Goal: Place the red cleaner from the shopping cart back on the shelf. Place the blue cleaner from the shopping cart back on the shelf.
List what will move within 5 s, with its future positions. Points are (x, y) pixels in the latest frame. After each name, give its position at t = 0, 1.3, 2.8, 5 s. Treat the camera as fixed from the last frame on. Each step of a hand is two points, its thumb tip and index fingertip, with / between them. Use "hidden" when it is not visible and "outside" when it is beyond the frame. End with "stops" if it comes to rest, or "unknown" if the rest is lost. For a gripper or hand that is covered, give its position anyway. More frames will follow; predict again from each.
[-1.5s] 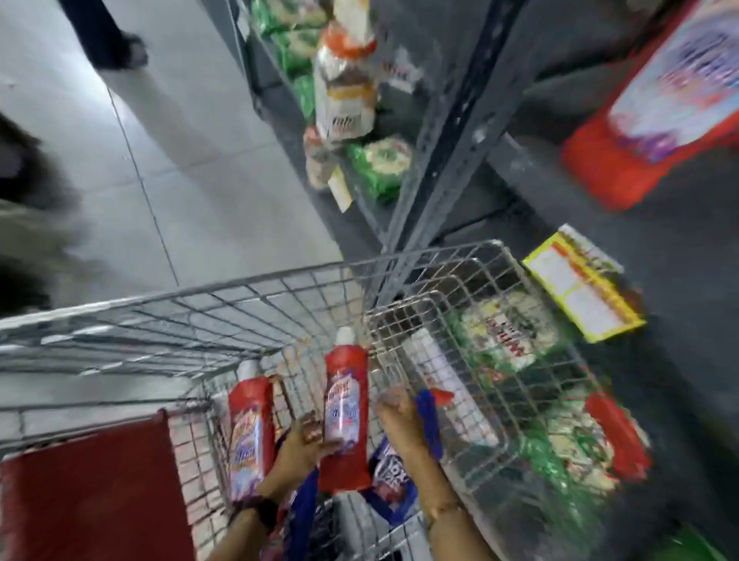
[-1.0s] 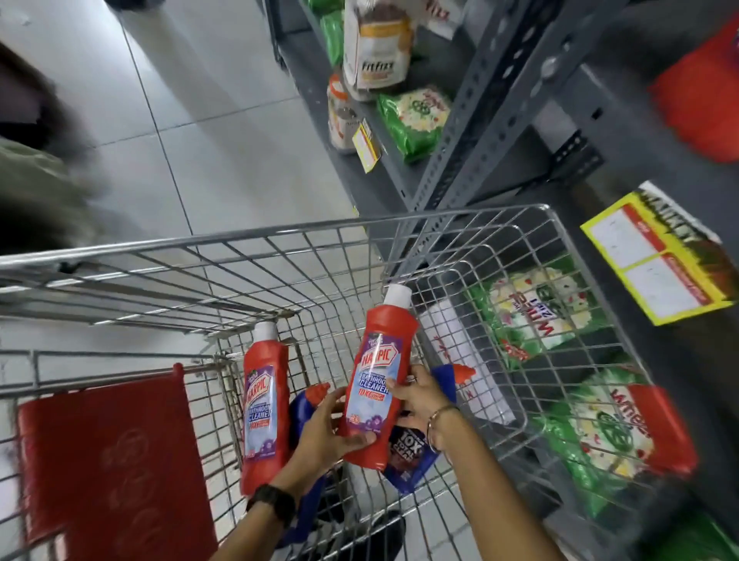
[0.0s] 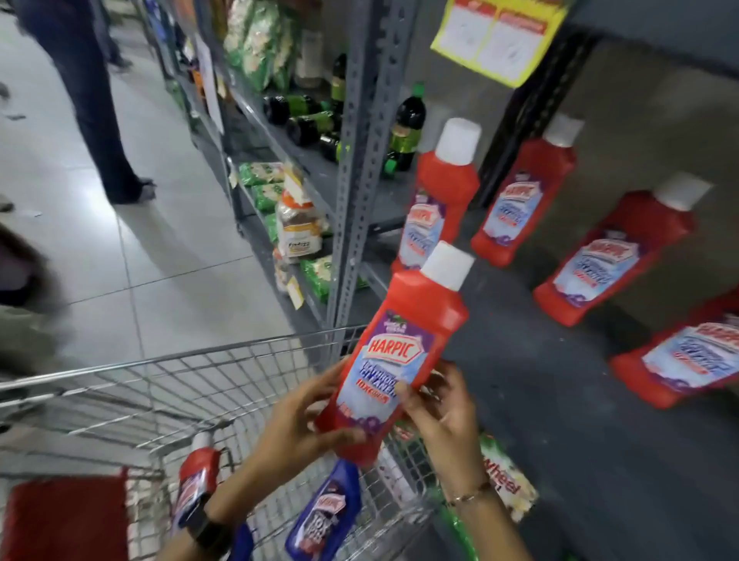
red Harpic bottle with white cap: (393, 359) hidden (536, 295) (536, 295)
red Harpic bottle with white cap: (194, 484) (184, 514) (303, 426) hidden
blue Harpic bottle with orange cap: (327, 515) (327, 515) (327, 515) (314, 497)
left hand: (365, 436)/(351, 364) (198, 527)/(177, 520) (306, 480)/(278, 409) (304, 540)/(296, 504)
right hand: (389, 382)/(409, 362) (205, 481)/(230, 474) (321, 405)/(325, 391) (315, 483)/(330, 486)

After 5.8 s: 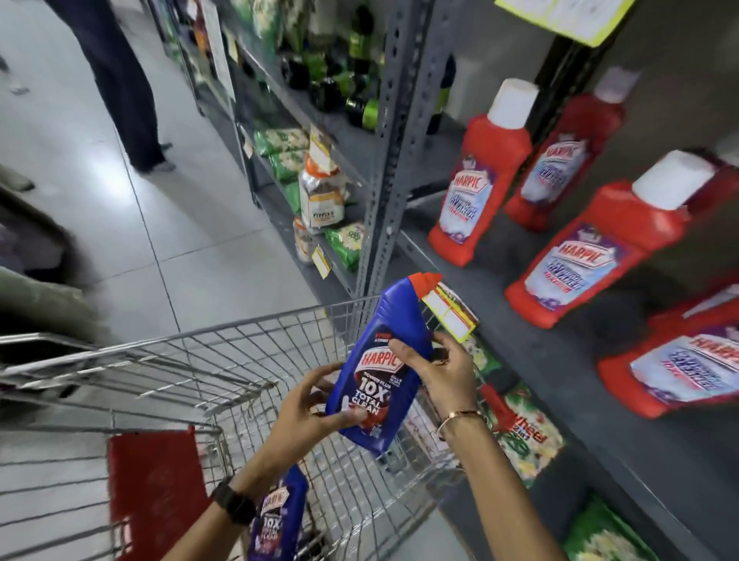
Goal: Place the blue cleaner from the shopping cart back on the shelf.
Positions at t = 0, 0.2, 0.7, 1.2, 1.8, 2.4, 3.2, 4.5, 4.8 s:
blue Harpic bottle with orange cap: (382, 364) (395, 373) outside outside outside stops
blue Harpic bottle with orange cap: (277, 517) (277, 517) (277, 517) (277, 517) (277, 517) (276, 505) (312, 410) outside outside
left hand: (364, 420)/(347, 365) (381, 431)/(365, 370) outside outside (536, 473)/(546, 445) (275, 463)/(259, 465) (302, 376)/(302, 387) outside outside
right hand: (386, 344)/(407, 344) (409, 354)/(429, 352) outside outside outside (295, 501)/(298, 500) (312, 399)/(326, 406) outside outside

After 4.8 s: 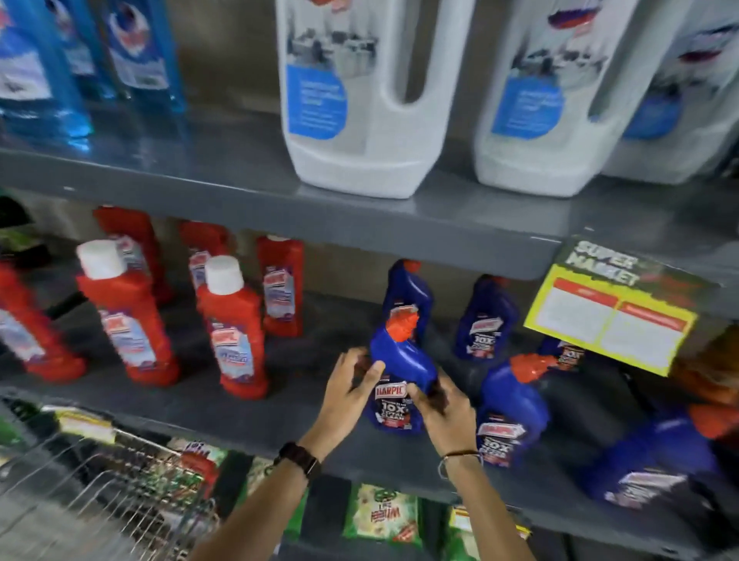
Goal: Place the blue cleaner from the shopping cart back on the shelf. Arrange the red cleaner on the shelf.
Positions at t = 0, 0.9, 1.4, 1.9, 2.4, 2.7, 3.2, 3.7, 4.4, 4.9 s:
red Harpic bottle with white cap: (232, 335) (232, 335) (232, 335) (232, 335) (232, 335) (232, 335) (232, 335) (239, 338) (246, 347) (255, 348)
blue Harpic bottle with orange cap: (509, 414) (495, 410) (498, 414) (509, 426) stops
blue Harpic bottle with orange cap: (400, 376) (399, 378) (399, 378) (402, 379) (403, 396) stops
left hand: (381, 364)/(382, 360) (492, 454)/(474, 421) (492, 461)/(472, 420) (387, 404)/(371, 375) (380, 409)/(381, 397) (381, 411)/(383, 397) (211, 399)/(196, 379) (216, 363)/(225, 357) (210, 376)/(211, 365) (88, 339)/(96, 326)
right hand: (408, 387)/(425, 367) (499, 464)/(518, 435) (505, 465)/(522, 436) (434, 421)/(436, 399) (427, 433)/(433, 414) (427, 436)/(434, 415) (276, 427)/(283, 399) (251, 388)/(266, 376) (256, 400)/(272, 380) (145, 379)/(180, 340)

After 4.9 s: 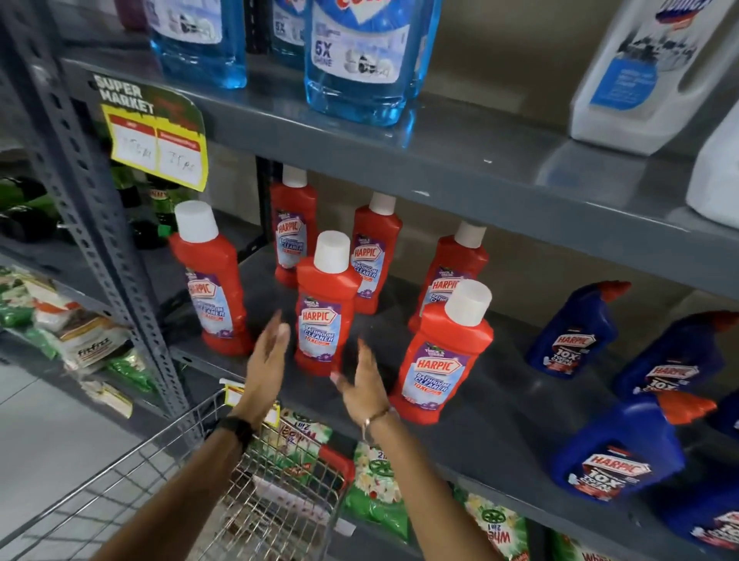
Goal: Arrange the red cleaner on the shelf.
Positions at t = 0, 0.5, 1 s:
red Harpic bottle with white cap: (323, 311) (332, 328) (331, 329)
left hand: (288, 326)/(283, 310) (304, 340)/(317, 334) (304, 341)/(314, 335)
right hand: (331, 373)/(356, 336) (338, 368)/(348, 351) (336, 370)/(348, 352)

